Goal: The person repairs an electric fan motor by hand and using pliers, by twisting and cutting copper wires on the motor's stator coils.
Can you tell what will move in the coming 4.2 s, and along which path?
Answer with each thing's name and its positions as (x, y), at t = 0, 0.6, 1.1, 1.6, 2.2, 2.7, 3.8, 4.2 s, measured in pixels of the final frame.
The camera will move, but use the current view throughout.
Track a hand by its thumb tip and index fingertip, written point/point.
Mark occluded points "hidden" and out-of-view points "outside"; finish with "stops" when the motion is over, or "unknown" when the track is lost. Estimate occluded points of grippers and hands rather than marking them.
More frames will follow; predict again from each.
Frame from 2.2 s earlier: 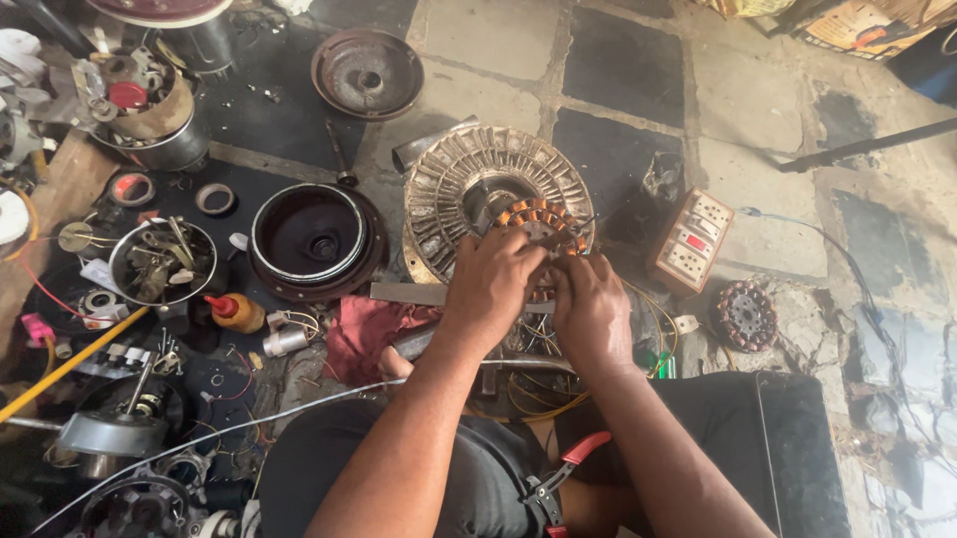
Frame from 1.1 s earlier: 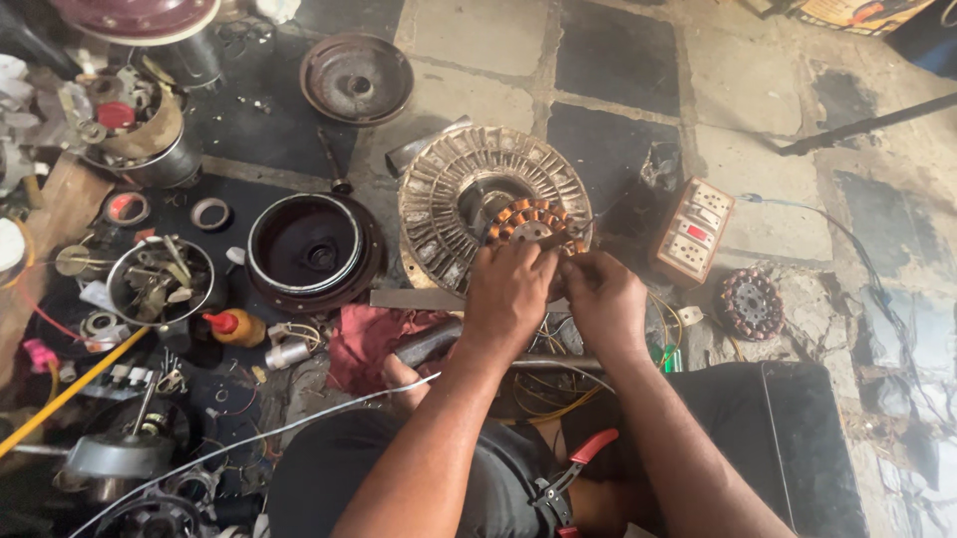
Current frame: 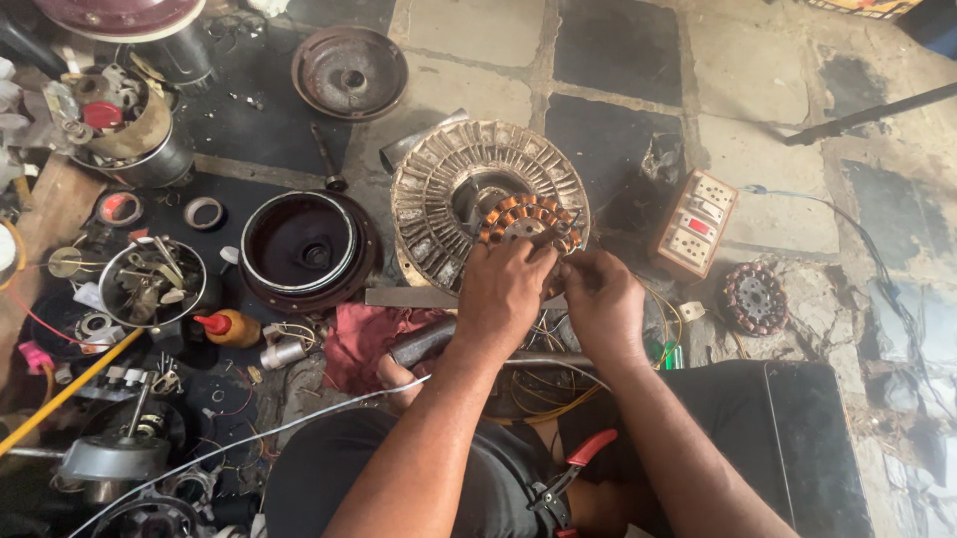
left hand: (538, 267)/(551, 249) (542, 260)/(546, 253) (544, 263)/(545, 256) stops

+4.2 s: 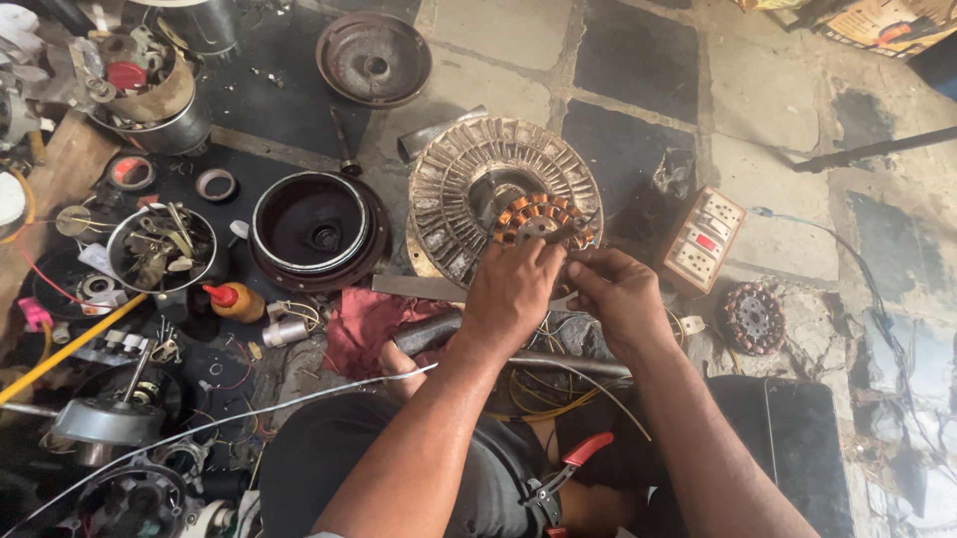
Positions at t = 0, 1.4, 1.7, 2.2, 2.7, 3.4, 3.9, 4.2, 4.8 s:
left hand: (553, 260)/(554, 254) (554, 262)/(556, 257) (551, 261)/(554, 258) (548, 258)/(553, 251) (541, 261)/(553, 250) (560, 290)/(547, 281) (559, 291)/(569, 262) (559, 292)/(565, 261) (564, 293)/(555, 279)

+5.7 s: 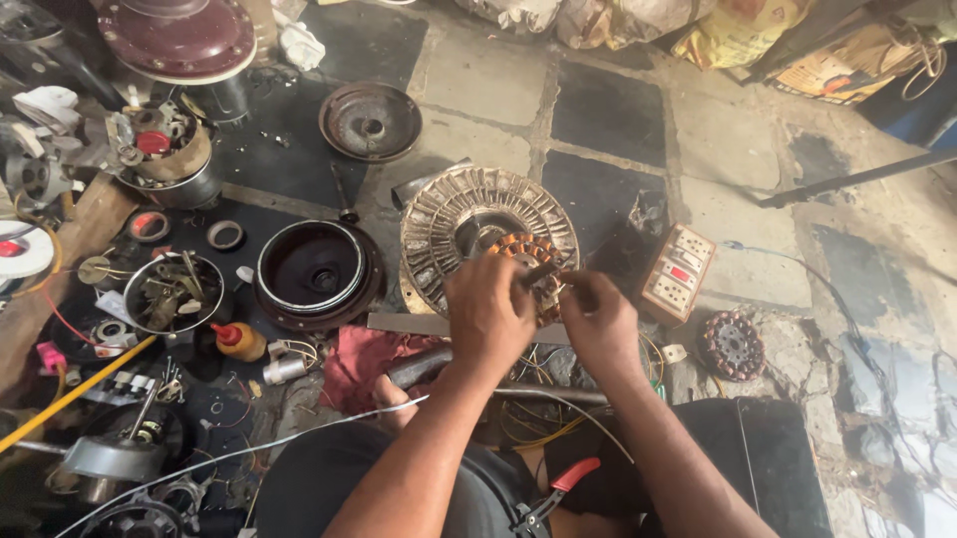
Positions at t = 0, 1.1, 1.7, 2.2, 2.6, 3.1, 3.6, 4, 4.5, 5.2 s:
left hand: (529, 283)/(526, 267) (497, 267)/(490, 256) (516, 296)/(505, 292) (505, 307)/(501, 290) (497, 313)/(496, 285) (519, 317)/(510, 294) (508, 303)/(509, 298) (531, 294)/(530, 269) (533, 289)/(526, 278) (534, 312)/(520, 296)
right hand: (566, 292)/(561, 277) (554, 276)/(553, 274) (553, 276)/(556, 272) (554, 276)/(559, 276) (566, 284)/(553, 283) (549, 300)/(557, 284) (535, 300)/(532, 301) (551, 299)/(540, 300) (566, 300)/(552, 294) (554, 291)/(574, 282)

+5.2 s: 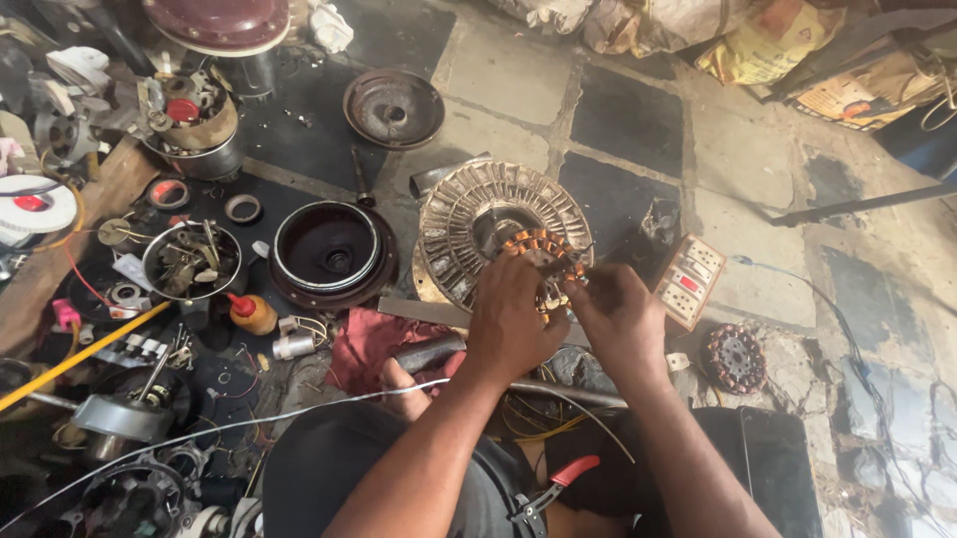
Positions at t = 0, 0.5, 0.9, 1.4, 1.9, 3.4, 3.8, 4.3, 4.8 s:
left hand: (550, 308)/(538, 291) (542, 296)/(536, 292) (548, 291)/(534, 289) (537, 289)/(530, 280) (538, 291)/(522, 278) (538, 287)/(526, 277) (539, 289)/(529, 282) (561, 280)/(549, 267) (563, 290)/(554, 283)
right hand: (571, 289)/(591, 281) (571, 276)/(578, 268) (573, 274)/(577, 270) (572, 274)/(575, 269) (575, 273)/(579, 265) (597, 268)/(599, 265) (606, 317)/(609, 313) (579, 366)/(587, 343) (567, 316)/(560, 301)

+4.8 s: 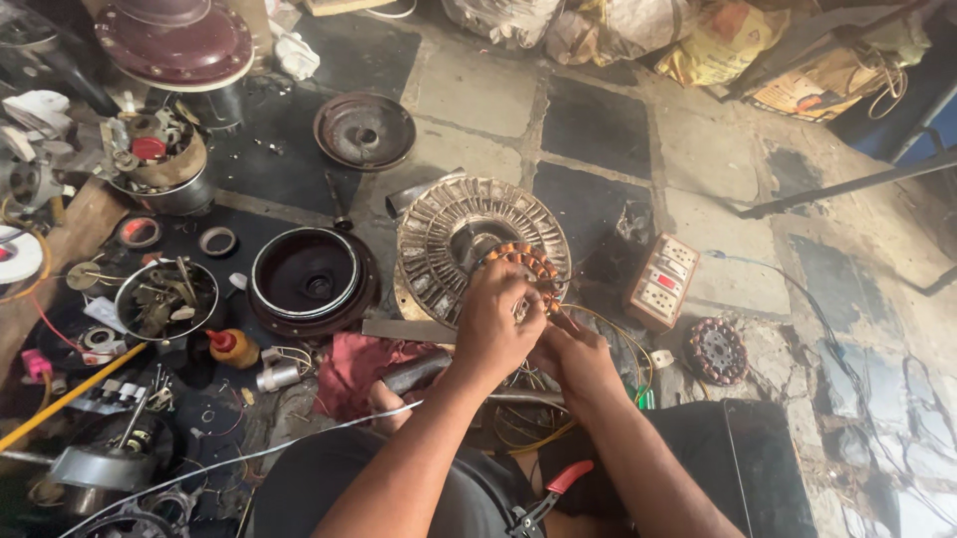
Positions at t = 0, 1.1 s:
right hand: (546, 326)/(539, 311) (531, 300)/(524, 293)

